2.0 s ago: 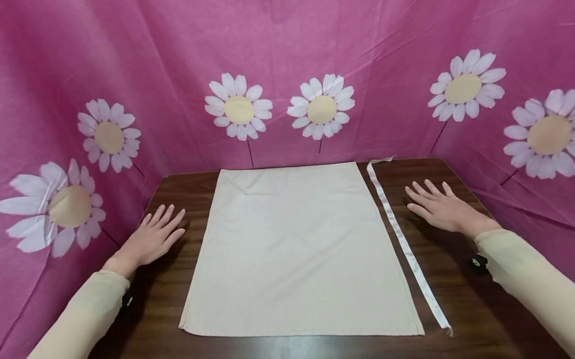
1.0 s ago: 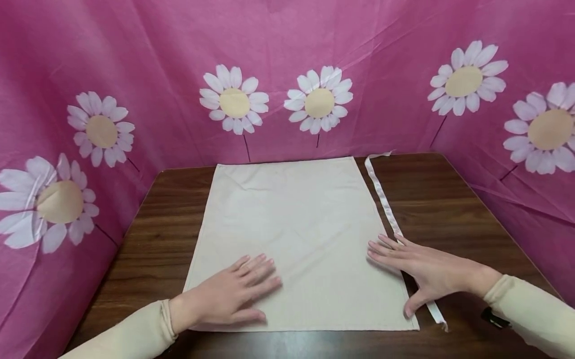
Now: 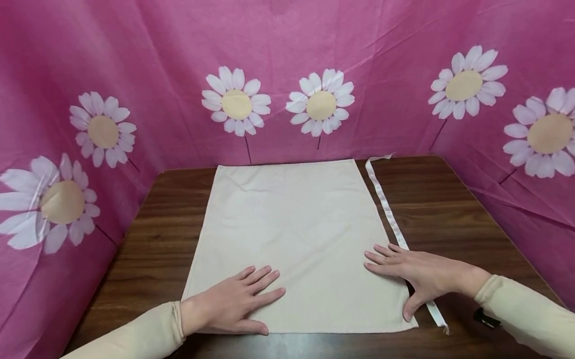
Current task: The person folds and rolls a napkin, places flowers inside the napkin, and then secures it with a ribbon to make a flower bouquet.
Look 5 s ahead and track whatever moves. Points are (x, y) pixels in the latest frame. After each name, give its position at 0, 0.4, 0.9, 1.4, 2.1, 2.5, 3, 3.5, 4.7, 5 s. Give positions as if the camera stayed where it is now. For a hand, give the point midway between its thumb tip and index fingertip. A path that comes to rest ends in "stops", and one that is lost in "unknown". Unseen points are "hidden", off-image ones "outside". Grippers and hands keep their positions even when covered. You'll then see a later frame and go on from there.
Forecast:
cream cloth napkin: (291, 241) (290, 239) (288, 239) (284, 238) (284, 233) (284, 231) (283, 231) (282, 231) (282, 230) (279, 228)
left hand: (279, 315) (280, 310) (280, 308) (286, 293) (300, 258) (311, 248) (316, 236) (321, 231) (296, 205) (291, 192)
right hand: (393, 295) (385, 282) (379, 259) (360, 239) (337, 218) (335, 220) (332, 220) (333, 219) (349, 203) (347, 192)

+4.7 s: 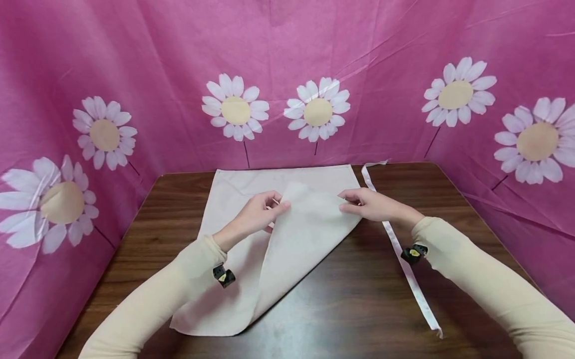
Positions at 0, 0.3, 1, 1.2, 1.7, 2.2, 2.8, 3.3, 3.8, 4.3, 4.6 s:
cream cloth napkin: (279, 232) (276, 230) (270, 227) (268, 226) (267, 226) (264, 224) (261, 224) (262, 224) (258, 221) stops
left hand: (293, 208) (288, 195) (265, 187) (260, 186) (253, 190) (255, 190) (242, 188) (243, 185) (229, 177) (228, 183) (224, 184)
right hand: (344, 206) (343, 195) (333, 190) (333, 188) (342, 189) (342, 187) (344, 183) (348, 178) (346, 167) (350, 169) (352, 168)

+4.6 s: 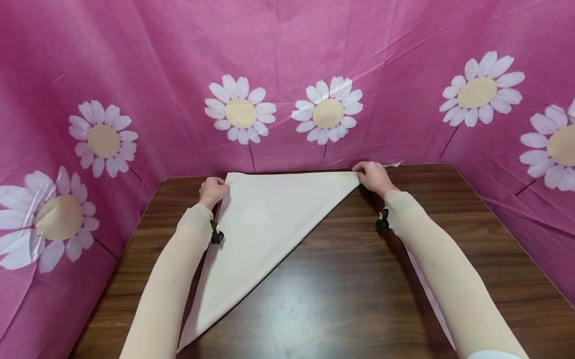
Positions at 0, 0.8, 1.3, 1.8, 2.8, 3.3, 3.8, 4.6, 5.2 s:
left hand: (229, 189) (228, 188) (227, 188) (226, 188) (226, 186) (226, 187) (240, 182) (269, 254) (271, 257)
right hand: (364, 171) (368, 168) (350, 184) (350, 185) (353, 183) (350, 184) (328, 189) (287, 232) (286, 236)

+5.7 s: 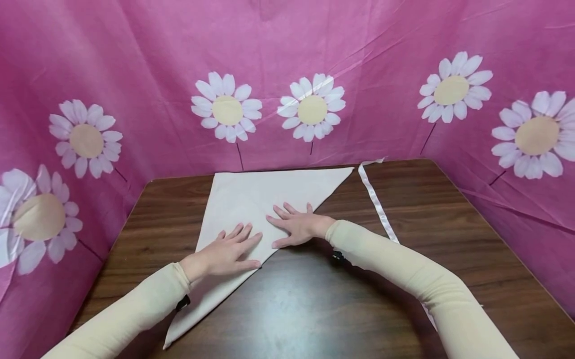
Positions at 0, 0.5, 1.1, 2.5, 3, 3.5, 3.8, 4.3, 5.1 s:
right hand: (273, 232) (275, 229) (282, 225) (323, 183) (333, 175) (342, 171) (343, 172) (344, 172) (279, 225)

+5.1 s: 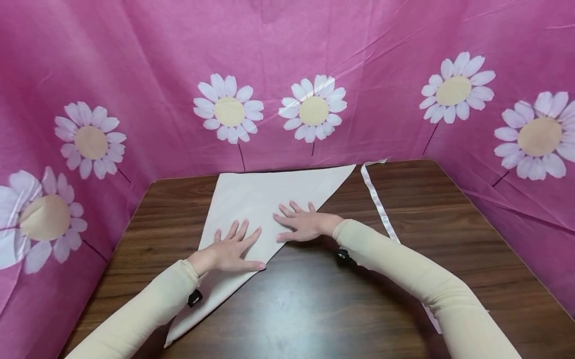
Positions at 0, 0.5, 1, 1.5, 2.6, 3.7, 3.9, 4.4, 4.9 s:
left hand: (266, 247) (253, 257) (225, 285) (201, 307) (201, 308) (201, 304) (207, 297) (212, 280) (216, 284)

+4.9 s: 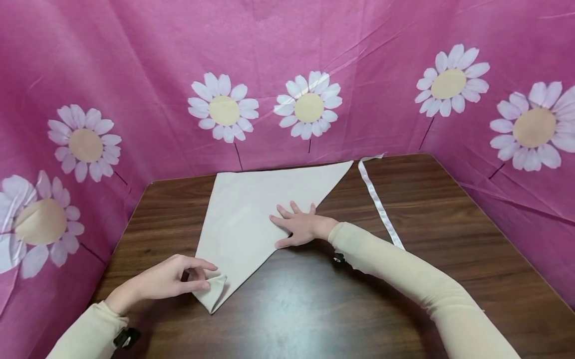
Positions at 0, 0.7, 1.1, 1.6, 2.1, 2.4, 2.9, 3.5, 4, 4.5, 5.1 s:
left hand: (215, 283) (201, 280) (199, 259) (202, 257) (206, 262) (207, 265) (206, 268) (208, 269) (213, 272) (211, 280) (211, 283)
right hand: (275, 233) (232, 266) (215, 262) (215, 257) (215, 258) (216, 264) (215, 273) (222, 263) (223, 264) (222, 272) (217, 283)

